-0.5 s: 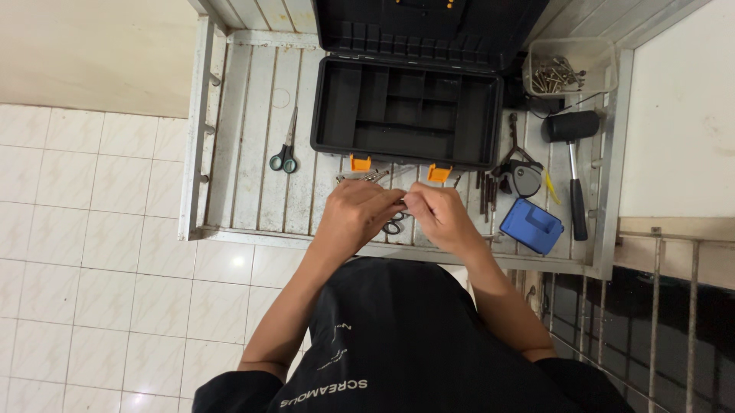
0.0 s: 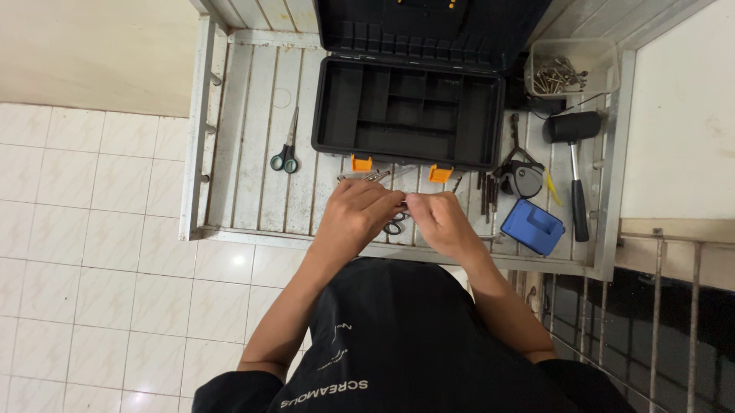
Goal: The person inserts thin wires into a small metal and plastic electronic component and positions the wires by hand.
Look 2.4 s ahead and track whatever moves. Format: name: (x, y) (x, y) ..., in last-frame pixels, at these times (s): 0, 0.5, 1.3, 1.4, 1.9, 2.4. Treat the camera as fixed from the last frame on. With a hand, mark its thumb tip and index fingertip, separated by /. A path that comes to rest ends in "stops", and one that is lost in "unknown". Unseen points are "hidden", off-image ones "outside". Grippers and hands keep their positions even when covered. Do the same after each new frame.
left hand: (400, 210)/(401, 195) (404, 213)/(405, 194) (402, 210)/(397, 194) (401, 214)/(397, 186) (401, 212)/(399, 185) (411, 199)/(405, 182)
right hand: (409, 196)/(413, 218) (406, 203)/(414, 204) (403, 201)/(410, 205) (404, 200)/(411, 204) (413, 198)/(412, 208) (422, 186)/(417, 200)

